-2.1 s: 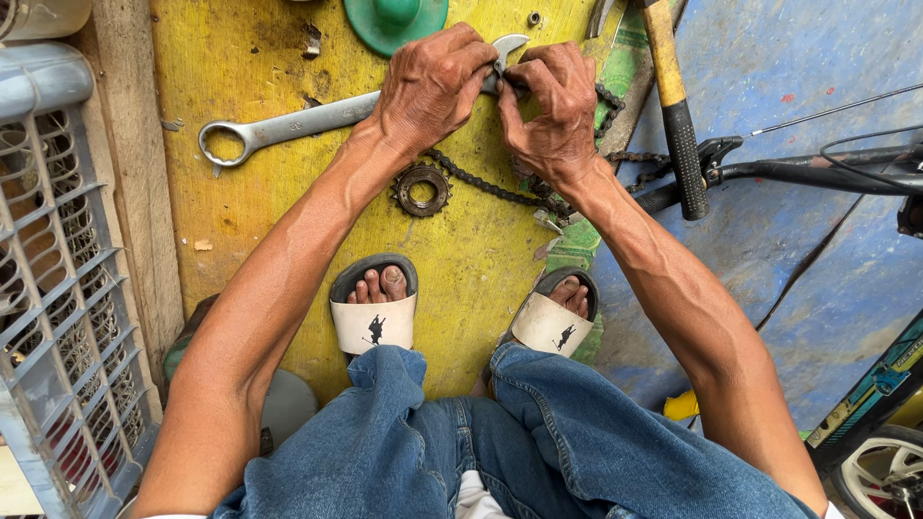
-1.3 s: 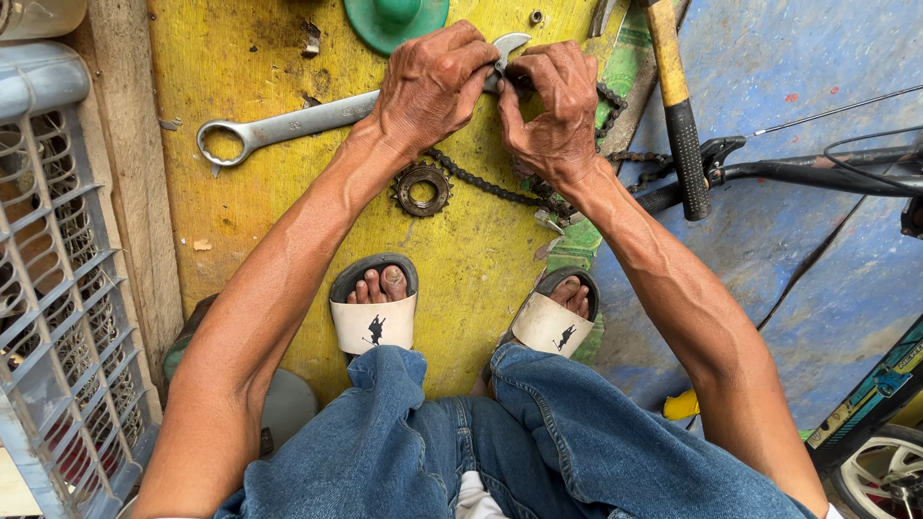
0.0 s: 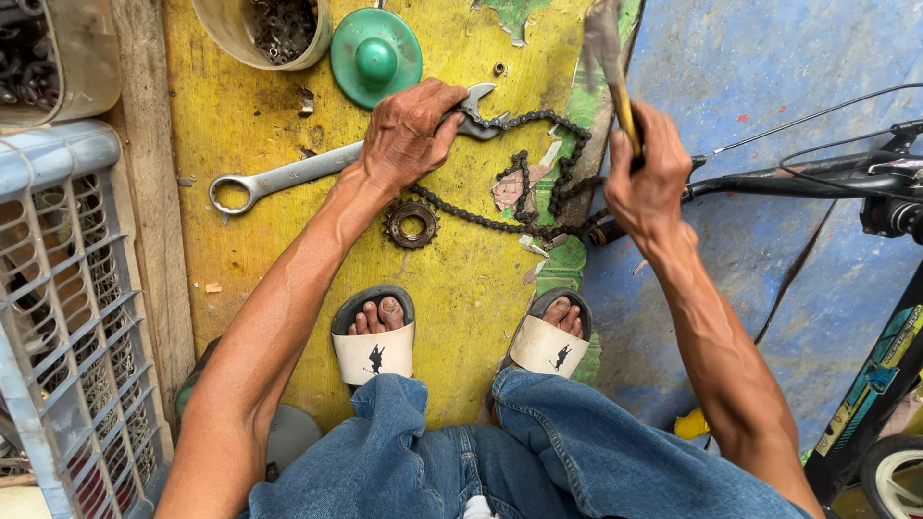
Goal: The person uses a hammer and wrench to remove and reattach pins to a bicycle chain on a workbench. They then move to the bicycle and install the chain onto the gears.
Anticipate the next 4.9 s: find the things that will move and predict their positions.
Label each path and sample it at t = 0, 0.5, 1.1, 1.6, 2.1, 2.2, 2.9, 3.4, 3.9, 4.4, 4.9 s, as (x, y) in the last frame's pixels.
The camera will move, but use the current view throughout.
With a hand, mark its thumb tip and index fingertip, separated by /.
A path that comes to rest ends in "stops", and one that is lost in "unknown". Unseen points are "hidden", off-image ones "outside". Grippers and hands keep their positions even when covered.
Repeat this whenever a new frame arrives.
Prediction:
claw hammer with yellow and black handle: (626, 115) (577, 186) (598, 217) (628, 142) (665, 59) (659, 82) stops
black bicycle chain: (551, 228) (528, 230) (528, 230) (541, 229) (549, 228) (549, 231) (535, 233) (528, 234) (519, 233) (500, 231) (496, 232)
left hand: (459, 120)/(463, 94) (432, 128)/(435, 111) (433, 129)/(434, 117) (435, 126)/(437, 118) (467, 113)/(483, 80) (469, 108)/(484, 84) (455, 132)/(457, 120) (435, 140)/(447, 115) (436, 144)/(444, 124) stops
right hand: (623, 132)/(632, 109) (582, 206)/(580, 188) (576, 217)/(576, 187) (629, 165)/(621, 148) (642, 79)/(662, 39) (569, 118)/(559, 91) (514, 138)/(500, 116) (508, 144)/(494, 124) (485, 157)/(474, 146) (471, 170)/(461, 147) (469, 174)/(461, 154)

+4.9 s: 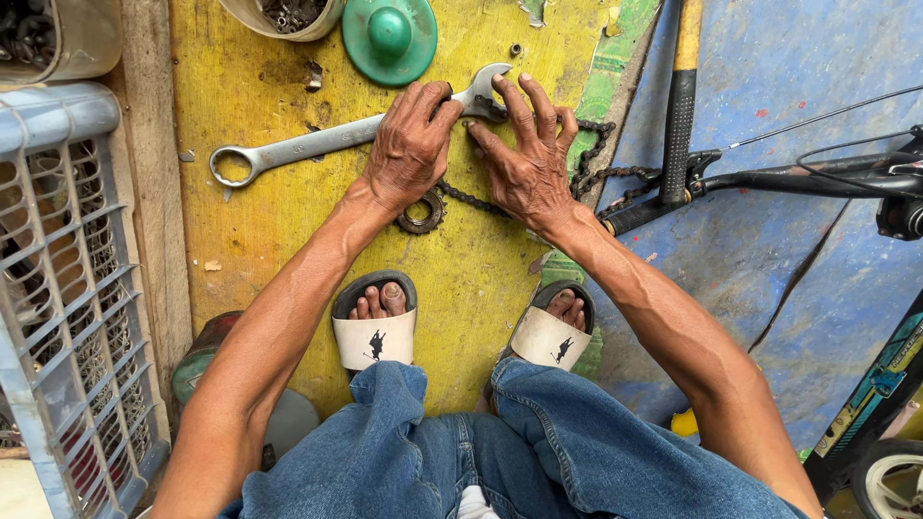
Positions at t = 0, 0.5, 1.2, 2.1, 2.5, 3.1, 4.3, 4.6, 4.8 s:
black bicycle chain: (508, 213) (508, 213) (520, 216) (583, 172) (545, 220) (539, 217) stops
left hand: (443, 125)/(457, 105) (460, 114)/(471, 84) (474, 113)/(482, 94) stops
right hand: (482, 153)/(473, 132) (485, 148)/(479, 133) (504, 147)/(505, 130) (489, 152)/(495, 147) (527, 117)/(532, 109) (499, 117)/(506, 95) (493, 122)/(508, 89) (504, 132)/(513, 103) (500, 130)/(505, 105)

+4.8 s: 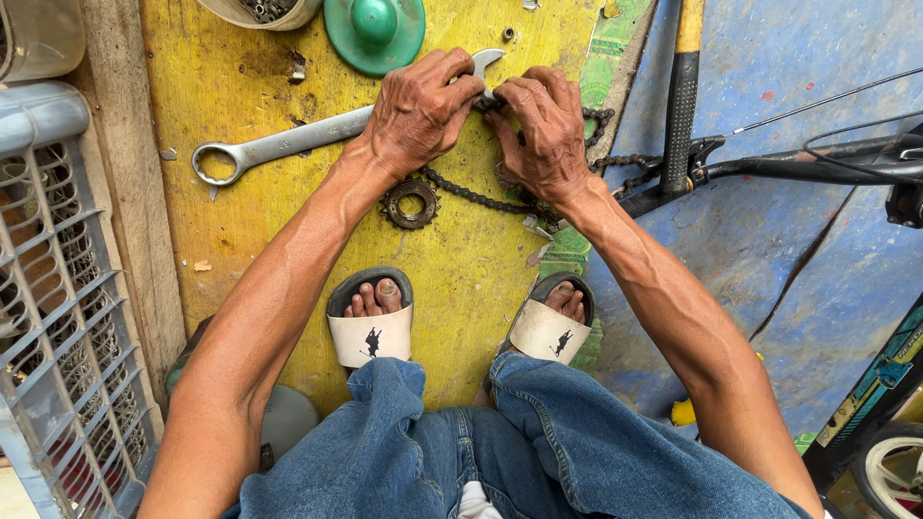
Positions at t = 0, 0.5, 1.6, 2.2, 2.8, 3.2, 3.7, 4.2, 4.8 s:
black bicycle chain: (531, 209) (530, 209) (530, 210) (525, 188) (537, 181) (534, 184) (523, 183) (517, 182) (524, 187)
left hand: (469, 103)/(478, 84) (460, 111)/(469, 95) (468, 117)/(467, 108) (481, 142)/(475, 150) (479, 121)/(474, 99) (473, 110)/(480, 85) (466, 111)/(475, 92) stops
right hand: (494, 116)/(499, 90) (489, 120)/(495, 104) (498, 133)/(497, 118) (499, 150)/(499, 141) (497, 110)/(498, 112) (491, 102)/(494, 104) (490, 104)/(493, 96) (490, 111)/(494, 95) (504, 119)/(509, 93)

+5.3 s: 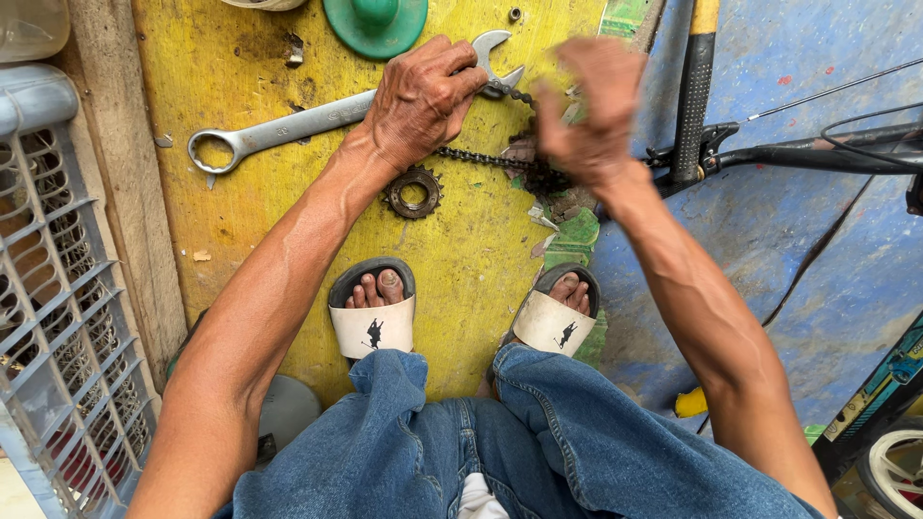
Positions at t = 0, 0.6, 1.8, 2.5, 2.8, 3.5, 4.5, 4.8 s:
claw hammer with yellow and black handle: (704, 27) (702, 62) (575, 158) (597, 180) (575, 145) (679, 28) stops
left hand: (471, 93)/(481, 79) (468, 92)/(482, 82) (471, 88)/(481, 78) (470, 85)/(478, 73) (472, 80)/(482, 69) (467, 94)/(472, 79) (489, 224)/(491, 213) (491, 240)/(495, 229)
right hand: (545, 77)/(555, 53) (695, 79)/(682, 79) (589, 182)/(588, 169) (601, 192)/(593, 175) (596, 171)/(602, 175) (586, 87)/(615, 37) (524, 214)/(537, 195) (529, 225)/(536, 216)

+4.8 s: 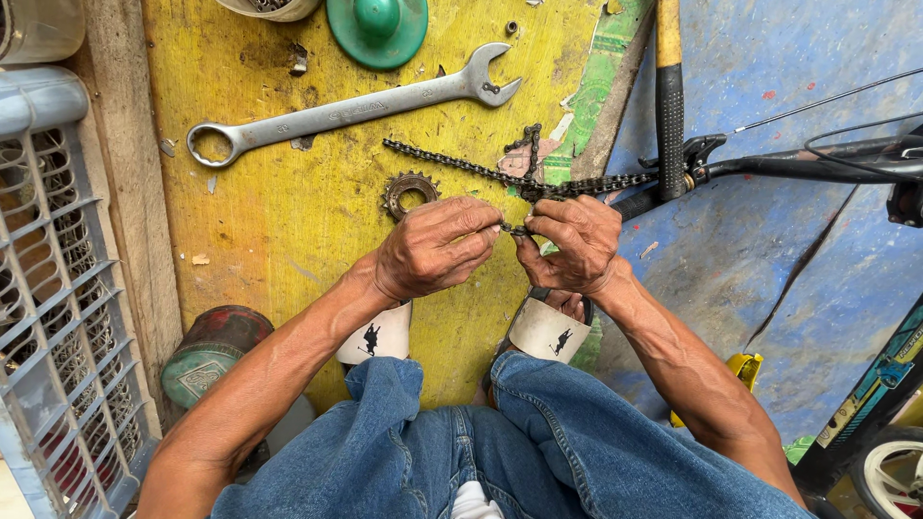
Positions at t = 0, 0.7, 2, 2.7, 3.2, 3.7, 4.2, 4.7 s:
black bicycle chain: (537, 192) (529, 192) (502, 168) stops
small dark chain link: (490, 88) (490, 88) (490, 88) (497, 82) outside outside (376, 8) outside
small chain link with pin: hidden (504, 217) (453, 148) (449, 103) (365, 50) outside outside outside
left hand: (487, 246)/(491, 235) (493, 225)/(497, 206) (452, 158)/(440, 146) (449, 110)/(442, 97) outside outside outside outside
right hand: (524, 232)/(531, 223) (523, 226)/(526, 204) (521, 121)/(523, 96) (505, 86)/(510, 85) outside outside (400, 21)/(402, 19) outside

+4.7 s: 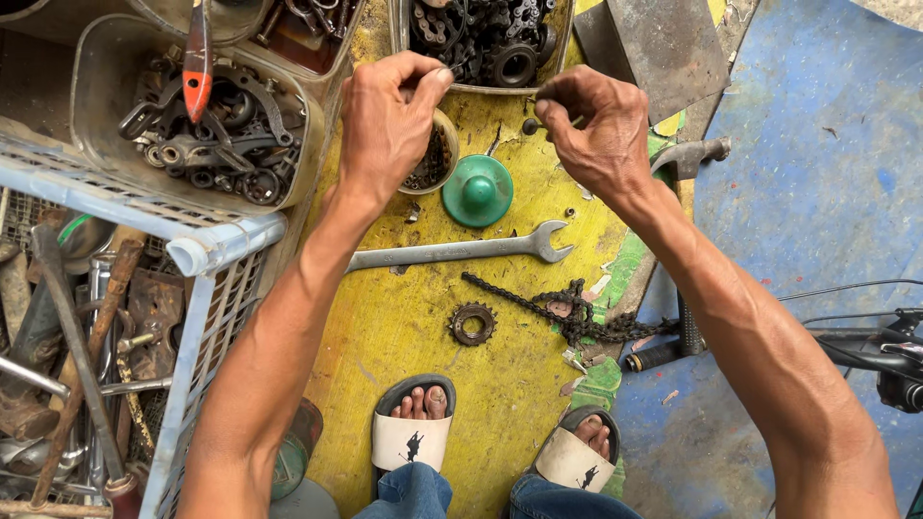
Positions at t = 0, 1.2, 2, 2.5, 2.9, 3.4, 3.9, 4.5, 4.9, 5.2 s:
small dark chain link: (537, 99) (565, 240) (543, 286) (542, 297) (539, 301) (542, 266) (543, 250) stops
small chain link with pin: (446, 72) (545, 235) (530, 281) (529, 293) (526, 297) (533, 264) (537, 249) stops
left hand: (440, 68)/(444, 70) (531, 236)/(533, 240) (522, 278)/(518, 281) (521, 288)/(516, 291) (518, 294)/(517, 298) (523, 271)/(530, 273) (528, 256)/(536, 241) stops
right hand: (548, 94)/(547, 102) (560, 242)/(565, 224) (544, 285)/(542, 273) (540, 297)/(538, 286) (540, 300)/(538, 293) (548, 268)/(547, 268) (546, 250)/(549, 247) (554, 258)/(552, 242) stops

